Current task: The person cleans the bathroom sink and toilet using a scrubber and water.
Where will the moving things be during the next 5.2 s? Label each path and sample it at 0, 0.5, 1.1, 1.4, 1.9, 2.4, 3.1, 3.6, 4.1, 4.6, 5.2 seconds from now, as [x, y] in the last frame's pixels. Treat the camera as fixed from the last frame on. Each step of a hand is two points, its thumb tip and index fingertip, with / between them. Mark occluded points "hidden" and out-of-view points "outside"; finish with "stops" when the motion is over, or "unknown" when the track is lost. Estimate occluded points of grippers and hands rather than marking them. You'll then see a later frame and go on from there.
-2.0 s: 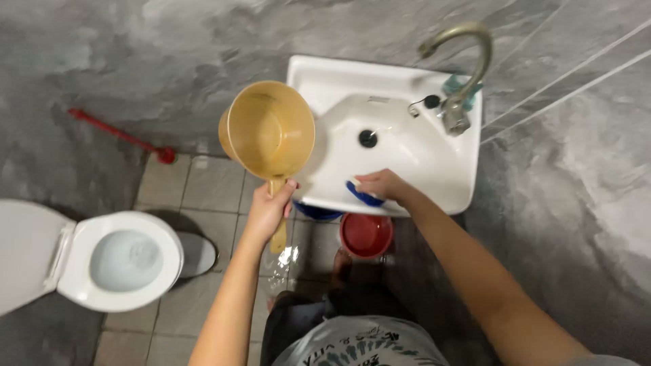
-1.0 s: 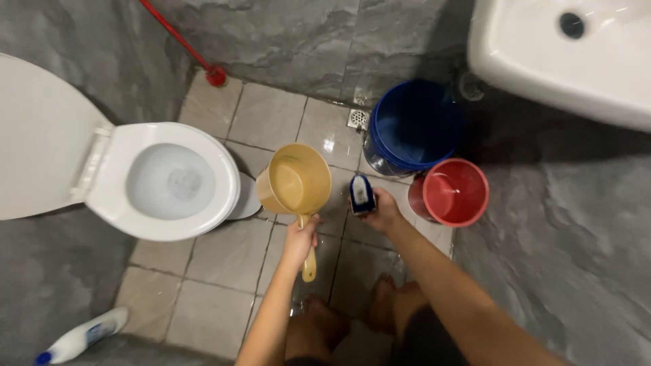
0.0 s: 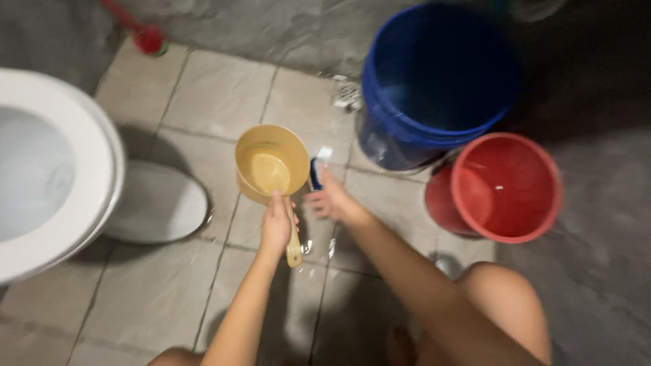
yellow plastic water dipper: [272, 166] [429, 76] [444, 86] [396, 107] [438, 82] hidden hidden hidden hidden hidden hidden
left hand: [274, 191]/[294, 208] [377, 156]/[375, 148] [401, 113]/[389, 88] [396, 111]/[385, 84] [374, 112]/[361, 83] [261, 17]/outside unknown
right hand: [327, 166]/[320, 179] [452, 101]/[451, 86] [431, 112]/[436, 78] [413, 118]/[407, 123] [442, 97]/[453, 92] unknown

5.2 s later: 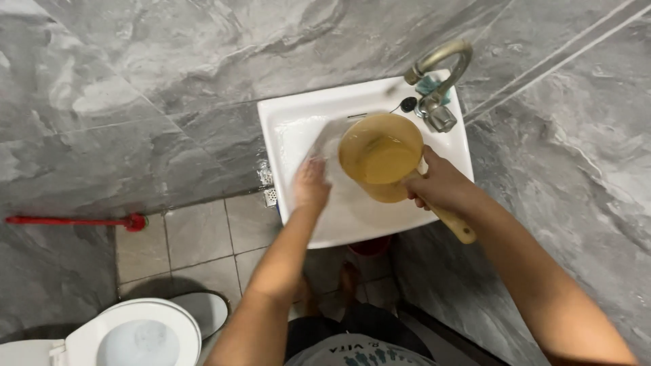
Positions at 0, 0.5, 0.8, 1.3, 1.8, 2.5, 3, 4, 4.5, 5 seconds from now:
yellow plastic water dipper: [384, 158] [422, 170] [423, 180] [451, 186] [464, 173] [514, 168] [529, 114] [547, 144] [543, 195] [449, 204]
left hand: [328, 182]/[328, 160] [353, 209]/[341, 187] [386, 212]/[378, 199] [441, 208]/[437, 187] [453, 221]/[454, 212] [350, 179]/[351, 156] [390, 133]/[407, 115] [416, 130]/[423, 122] [437, 210]/[436, 199] [333, 220]/[324, 189]
right hand: [404, 185]/[413, 150] [441, 201]/[461, 155] [445, 207]/[460, 166] [471, 213]/[469, 203] [489, 198]/[489, 202] [539, 203]/[540, 157] [532, 138]/[551, 95] [594, 146]/[599, 118] [556, 217]/[556, 173] [479, 210]/[478, 218]

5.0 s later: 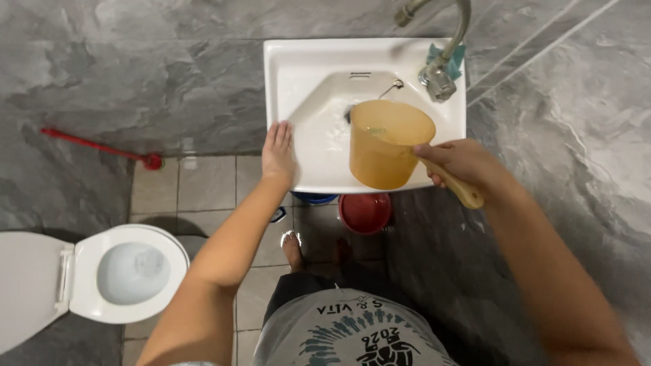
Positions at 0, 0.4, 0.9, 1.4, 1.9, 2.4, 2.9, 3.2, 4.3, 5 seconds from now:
yellow plastic water dipper: [391, 143] [408, 125] [405, 127] [389, 109] [384, 89] [342, 73] [175, 164] [88, 247] [298, 181] [334, 152]
left hand: [298, 163]/[293, 131] [334, 166]/[313, 145] [346, 159]/[331, 140] [343, 147]/[332, 125] [312, 165]/[302, 142] [286, 144]/[282, 149] [191, 211]/[183, 203] [123, 283]/[114, 277] [284, 200]/[279, 192] [305, 176]/[295, 162]
right hand: [416, 150]/[420, 163] [419, 173]/[430, 170] [420, 173]/[428, 173] [396, 162]/[410, 155] [395, 152]/[409, 146] [352, 150]/[360, 137] [220, 216]/[232, 210] [137, 281]/[154, 275] [306, 200]/[313, 203] [332, 168]/[334, 166]

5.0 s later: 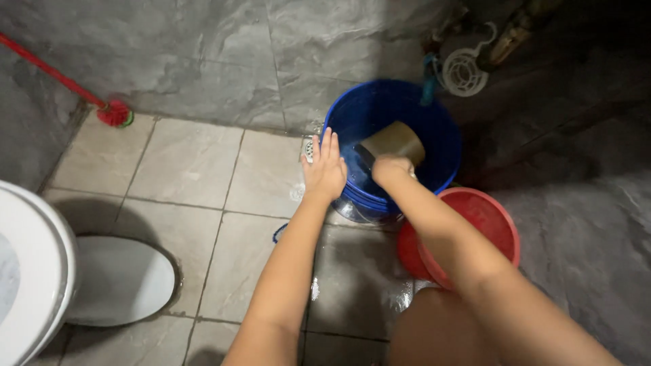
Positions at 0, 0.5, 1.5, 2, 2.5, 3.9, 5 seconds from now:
yellow plastic water dipper: [392, 146] [373, 161] [298, 207] [306, 199] [256, 223] hidden hidden
blue and white scrub brush: [280, 234] [280, 234] [264, 226] [257, 222] [128, 265] hidden hidden
left hand: [342, 163]/[332, 136] [346, 165]/[335, 139] [296, 234]/[288, 211] [271, 228]/[259, 229] [173, 245]/[158, 243] outside unknown
right hand: [382, 170]/[384, 169] [383, 166]/[386, 178] [312, 225]/[323, 219] [318, 218]/[325, 225] [253, 239]/[262, 213] outside outside

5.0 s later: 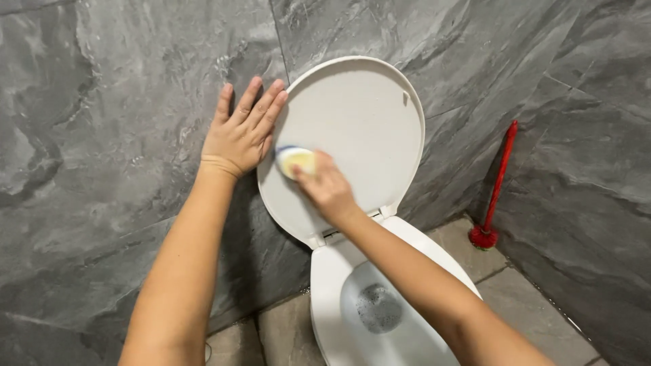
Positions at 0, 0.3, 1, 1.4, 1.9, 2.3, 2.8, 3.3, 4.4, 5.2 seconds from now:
blue and white scrub brush: [296, 163] [345, 101] [321, 192] [306, 161] [302, 161] [332, 128] [323, 113] [242, 155] [321, 205] [340, 206]
left hand: [271, 131]/[284, 91] [270, 134]/[283, 93] [260, 124]/[271, 87] [275, 131]/[286, 92] [282, 136]/[289, 102] [251, 167]/[247, 136] [229, 170]/[226, 132] [215, 179]/[217, 135] [256, 211]/[252, 196] [261, 213]/[259, 221]
right hand: [315, 166]/[307, 153] [332, 132]/[343, 111] [324, 205]/[324, 191] [309, 180]/[314, 164] [299, 180]/[305, 160] [310, 156]/[327, 137] [305, 139]/[320, 119] [240, 185]/[238, 161] [317, 223]/[315, 205] [333, 219]/[343, 219]

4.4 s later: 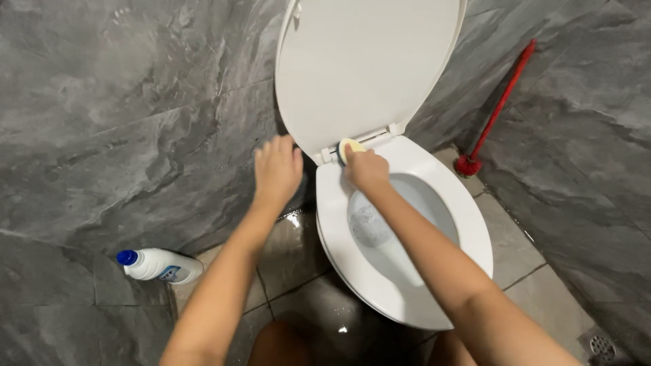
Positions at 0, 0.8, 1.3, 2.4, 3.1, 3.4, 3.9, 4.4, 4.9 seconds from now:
blue and white scrub brush: [351, 151] [368, 153] [329, 170] [450, 122] [451, 73] [461, 137] [443, 106] [427, 120] [433, 119]
left hand: [297, 152]/[292, 136] [295, 156]/[291, 165] [302, 149]/[298, 156] [362, 140]/[380, 108] [379, 149]/[397, 119] [375, 143]/[397, 113] [357, 147]/[375, 119] [341, 157]/[355, 131] [323, 152]/[318, 149]
right hand: [346, 170]/[343, 152] [361, 166]/[369, 167] [336, 184]/[326, 166] [433, 129]/[453, 111] [441, 96]/[467, 67] [447, 131]/[469, 124] [429, 107]/[450, 96] [407, 117]/[415, 123] [413, 126]/[427, 120]

